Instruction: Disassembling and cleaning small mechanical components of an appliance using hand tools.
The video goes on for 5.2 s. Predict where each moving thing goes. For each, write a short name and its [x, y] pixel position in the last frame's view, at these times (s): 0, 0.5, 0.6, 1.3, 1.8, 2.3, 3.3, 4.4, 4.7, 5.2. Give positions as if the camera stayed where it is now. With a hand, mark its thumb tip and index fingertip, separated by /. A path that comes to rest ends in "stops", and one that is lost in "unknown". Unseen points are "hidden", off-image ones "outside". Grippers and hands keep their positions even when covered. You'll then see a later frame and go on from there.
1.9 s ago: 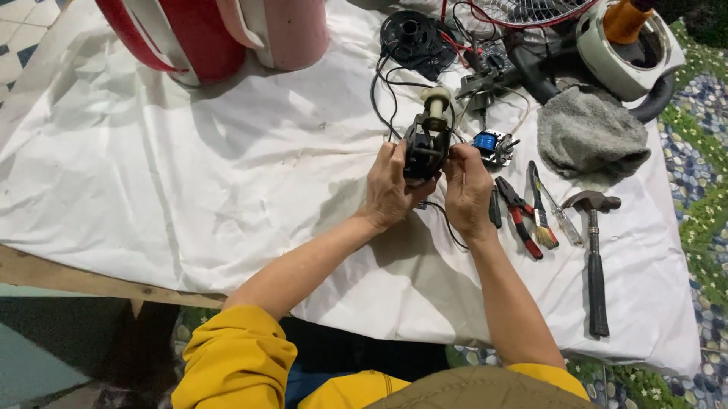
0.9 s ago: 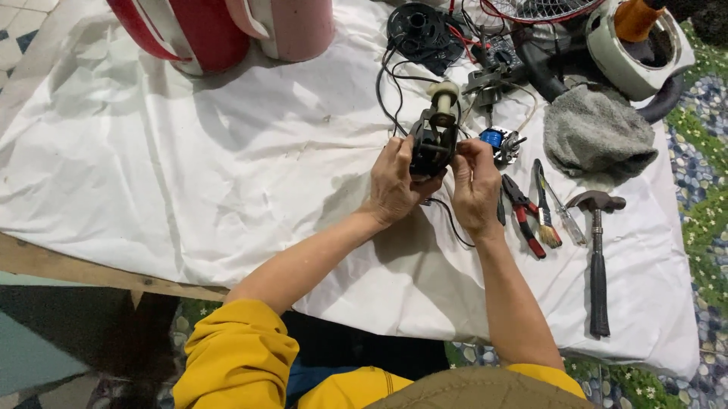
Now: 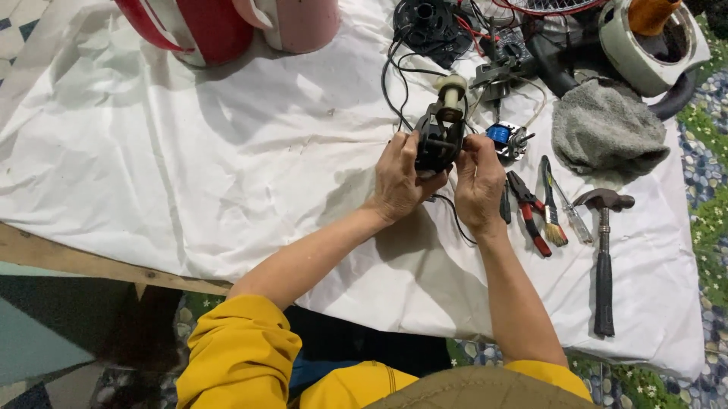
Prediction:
black fan mount with cream shaft: [439, 136] [439, 137] [440, 137] [439, 136] [440, 138] [439, 146] [425, 159] [428, 171] stops
left hand: [448, 164]/[422, 130] [448, 166]/[421, 130] [451, 166]/[422, 131] [452, 166]/[423, 132] [453, 171]/[424, 135] [449, 178]/[422, 148] [437, 408]/outside [307, 257]/[310, 251] [408, 375]/[421, 361] [447, 356]/[471, 346]
right hand: [465, 146]/[457, 144] [462, 145]/[453, 147] [463, 143]/[453, 151] [463, 143]/[449, 154] [465, 145]/[456, 150] [458, 161]/[453, 161] [462, 170]/[461, 175] [466, 182]/[460, 180] stops

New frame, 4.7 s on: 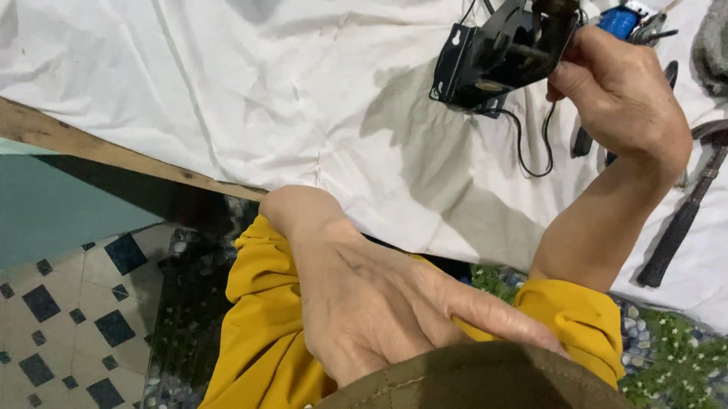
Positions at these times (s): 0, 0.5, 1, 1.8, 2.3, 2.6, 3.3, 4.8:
black fan mount with cream shaft: [508, 51] [512, 50] [525, 46] [527, 47] [527, 47] [530, 45] [529, 47] [521, 31]
left hand: [433, 338]/[452, 340] [484, 333]/[523, 356] [488, 50]/[492, 30] [495, 48]/[498, 43] [498, 50]/[494, 45] [497, 47]/[492, 41] [500, 46]/[500, 40] [492, 33]/[493, 27]
right hand: [566, 71]/[557, 64] [562, 71]/[556, 72] [563, 73]/[562, 56] [562, 65]/[544, 62] [564, 65]/[549, 68] [564, 68]/[557, 67] [569, 66]/[554, 69] [542, 64]/[551, 48]

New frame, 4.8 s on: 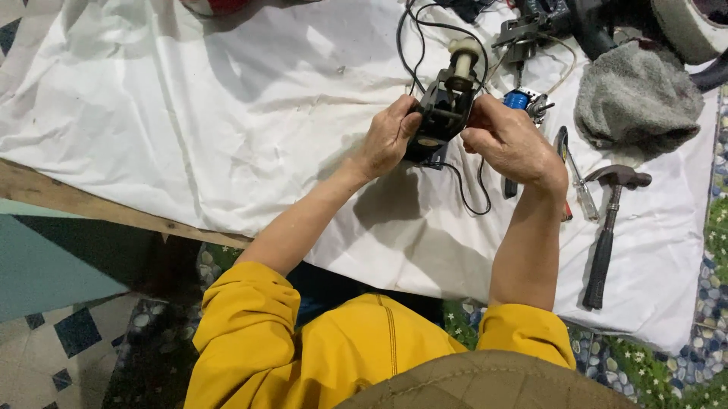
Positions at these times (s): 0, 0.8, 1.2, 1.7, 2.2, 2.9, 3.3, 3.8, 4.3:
left hand: [420, 115]/[423, 113] [412, 117]/[416, 111] [416, 132]/[414, 88] [416, 125]/[420, 94] [420, 134]/[412, 88] [422, 138]/[410, 79] [419, 133]/[421, 89] [421, 129]/[424, 97] [419, 121]/[420, 90]
right hand: [460, 135]/[465, 125] [443, 137]/[466, 128] [439, 136]/[467, 129] stops

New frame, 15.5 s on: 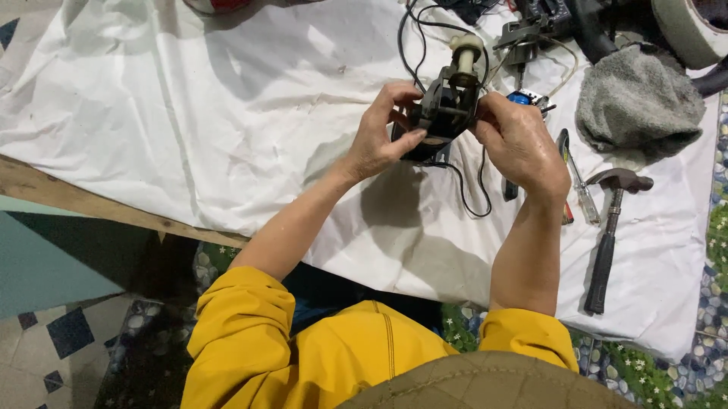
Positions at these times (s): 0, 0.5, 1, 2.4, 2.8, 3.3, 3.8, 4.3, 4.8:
black fan mount with cream shaft: [444, 112] [444, 112] [444, 113] [445, 118] [444, 117] [443, 119] [441, 117] [435, 133] [408, 178]
small black knob nut: [414, 115] [415, 109] [416, 112] [413, 118] [415, 111] [413, 113] [412, 113] [372, 225] hidden
left hand: [430, 126]/[422, 91] [418, 113]/[417, 99] [426, 123]/[420, 98] [426, 129]/[425, 103] [419, 119]/[416, 102] [415, 121]/[414, 105] [417, 123]/[416, 103] [409, 136]/[406, 127] [318, 216]/[325, 215]
right hand: [478, 130]/[472, 117] [480, 129]/[475, 117] [478, 129]/[472, 119] [472, 132]/[469, 119] [470, 132]/[468, 121] [470, 133]/[469, 120] [475, 133]/[474, 118] [467, 146]/[468, 133] unknown

